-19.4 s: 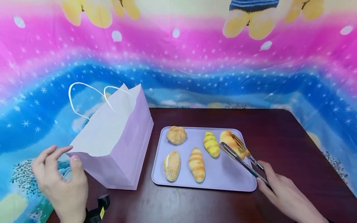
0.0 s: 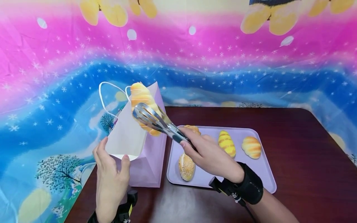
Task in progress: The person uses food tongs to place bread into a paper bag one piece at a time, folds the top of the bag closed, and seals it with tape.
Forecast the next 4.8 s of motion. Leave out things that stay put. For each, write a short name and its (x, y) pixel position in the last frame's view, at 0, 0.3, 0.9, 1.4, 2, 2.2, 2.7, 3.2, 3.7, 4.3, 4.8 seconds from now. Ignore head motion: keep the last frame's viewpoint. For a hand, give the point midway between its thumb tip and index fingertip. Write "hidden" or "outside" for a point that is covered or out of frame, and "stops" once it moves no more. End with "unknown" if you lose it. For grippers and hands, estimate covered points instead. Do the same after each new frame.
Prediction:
metal food tongs: (160, 123) (148, 121) (141, 128) (137, 129) (141, 127) (142, 127) (161, 126) (184, 134) (188, 143) (189, 157) (191, 161)
long orange-striped bread roll: (144, 108) (131, 107) (121, 114) (118, 130) hidden hidden hidden hidden hidden hidden hidden
right hand: (177, 139) (165, 137) (157, 141) (156, 143) (159, 142) (160, 142) (178, 140) (198, 149) (201, 159) (200, 170) (203, 172)

